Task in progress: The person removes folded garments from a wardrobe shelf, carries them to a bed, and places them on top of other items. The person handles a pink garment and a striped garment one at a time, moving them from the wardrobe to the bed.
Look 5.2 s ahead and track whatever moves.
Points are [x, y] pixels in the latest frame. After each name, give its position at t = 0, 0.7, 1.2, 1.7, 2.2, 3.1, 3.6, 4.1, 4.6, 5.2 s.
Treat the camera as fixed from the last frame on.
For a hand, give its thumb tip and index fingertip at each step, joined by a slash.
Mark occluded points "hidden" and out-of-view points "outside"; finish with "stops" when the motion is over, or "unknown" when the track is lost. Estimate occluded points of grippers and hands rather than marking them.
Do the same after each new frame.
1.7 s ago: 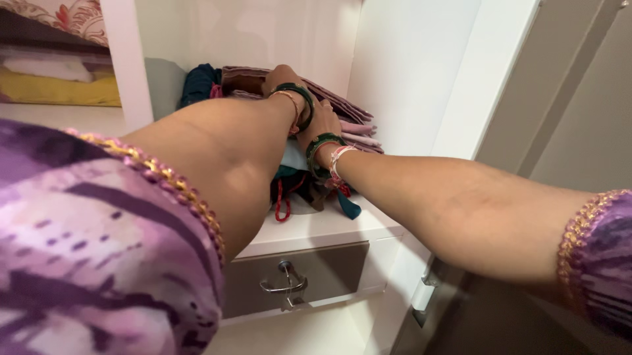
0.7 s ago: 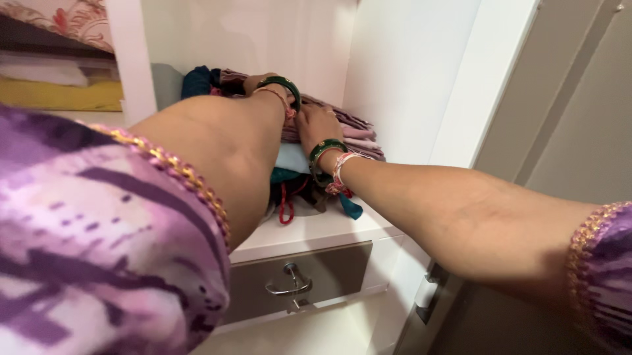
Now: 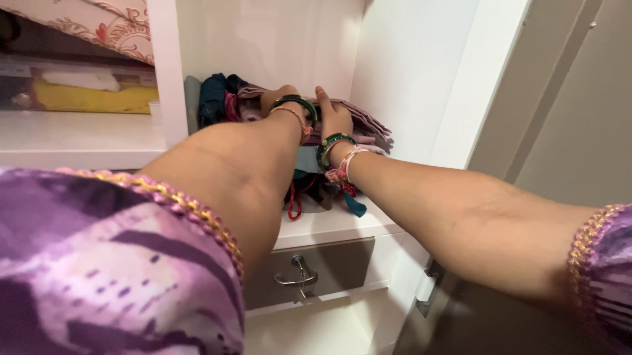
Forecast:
folded pink striped garment: [310, 104] [317, 108] [308, 106] [307, 112] [304, 115] [313, 119] [315, 124] [320, 130] [321, 153] [326, 188]
left hand: [295, 105]/[292, 110] [307, 115]/[303, 118] [307, 129]/[301, 131] [289, 126]/[284, 131] [302, 125]/[295, 141] [299, 145]/[294, 144] [302, 160]/[280, 149] [299, 171]/[291, 162] [289, 210]/[282, 178] [281, 256]/[265, 216]
right hand: [319, 90]/[320, 114] [360, 108]/[347, 115] [365, 112]/[358, 130] [350, 130]/[345, 148] [349, 138]/[349, 154] [378, 142]/[355, 161] [359, 146]/[372, 165] [363, 163]/[368, 165] [369, 198]/[383, 196] [381, 228]/[398, 222]

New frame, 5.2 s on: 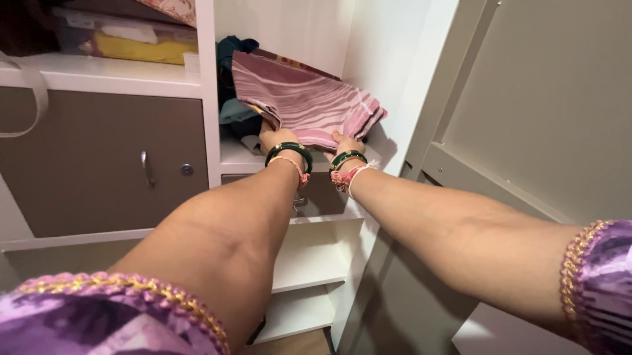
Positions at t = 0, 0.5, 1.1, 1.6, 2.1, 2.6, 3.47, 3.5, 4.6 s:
folded pink striped garment: [303, 103] [308, 133] [315, 188] [311, 238] [318, 284] [321, 343] outside outside outside
left hand: [276, 131]/[269, 112] [276, 175]/[268, 156] [276, 229]/[269, 206] [274, 286]/[261, 253] [279, 341]/[264, 305] outside outside outside outside
right hand: [336, 133]/[349, 136] [341, 161]/[352, 160] [353, 214]/[360, 215] [352, 262]/[361, 261] [364, 311]/[365, 302] outside/[375, 347] outside outside outside

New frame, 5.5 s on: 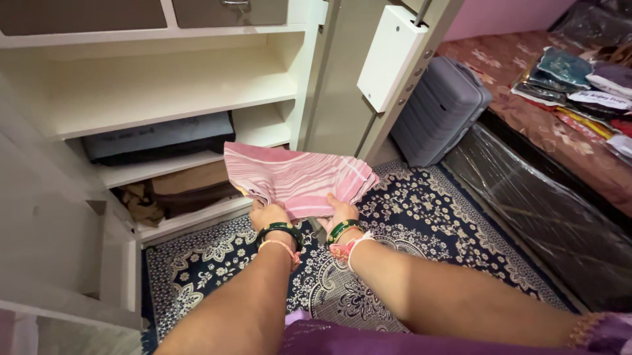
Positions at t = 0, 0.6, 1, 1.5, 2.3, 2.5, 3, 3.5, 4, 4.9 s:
folded pink striped garment: [297, 179] [343, 205] [377, 222] [413, 238] [444, 231] [451, 233] [467, 216] [484, 206] [500, 210] [516, 214]
left hand: [279, 208]/[263, 192] [328, 232]/[308, 215] [362, 250]/[344, 234] [398, 254]/[383, 244] [425, 245]/[413, 235] [434, 242]/[420, 231] [450, 224]/[441, 217] [465, 212]/[454, 204] [484, 212]/[472, 200] [497, 213]/[487, 203]
right hand: [329, 194]/[329, 191] [375, 218]/[373, 215] [407, 238]/[405, 233] [441, 258]/[438, 256] [470, 254]/[464, 253] [477, 253]/[470, 252] [491, 237]/[484, 236] [505, 228]/[500, 227] [514, 233]/[510, 234] [533, 233]/[527, 234]

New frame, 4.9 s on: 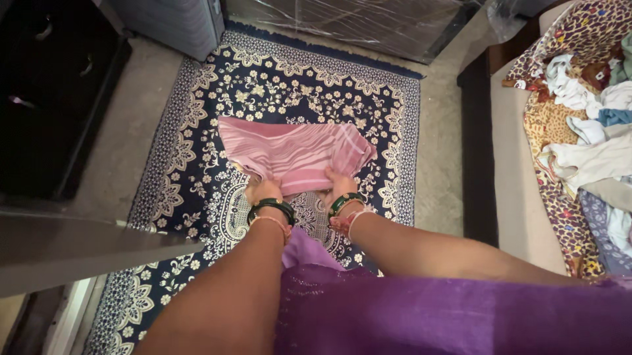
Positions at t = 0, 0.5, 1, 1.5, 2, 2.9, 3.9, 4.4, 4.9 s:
folded pink striped garment: [296, 154] [299, 126] [295, 94] [309, 39] outside outside outside outside outside
left hand: [277, 180]/[258, 170] [281, 149]/[264, 141] [278, 117]/[265, 111] [289, 60]/[278, 50] [303, 15]/[287, 6] outside outside outside outside
right hand: [328, 167]/[325, 163] [329, 141]/[328, 140] [323, 109]/[323, 109] [336, 56]/[335, 55] [349, 17]/[349, 19] outside outside outside outside

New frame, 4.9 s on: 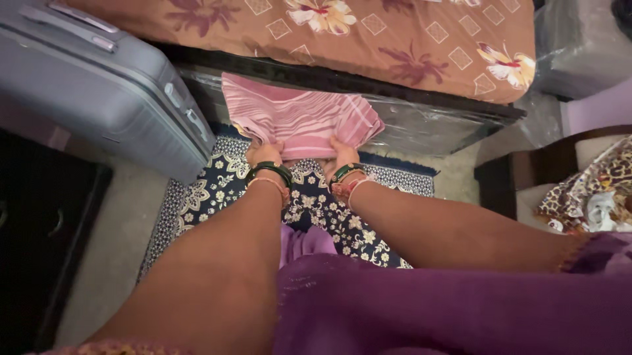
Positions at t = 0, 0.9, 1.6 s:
folded pink striped garment: [301, 118] [304, 48] [308, 16]
left hand: [283, 141]/[264, 128] [290, 69]/[273, 69] [295, 33]/[282, 30]
right hand: [334, 135]/[330, 131] [333, 62]/[331, 60] [335, 29]/[334, 31]

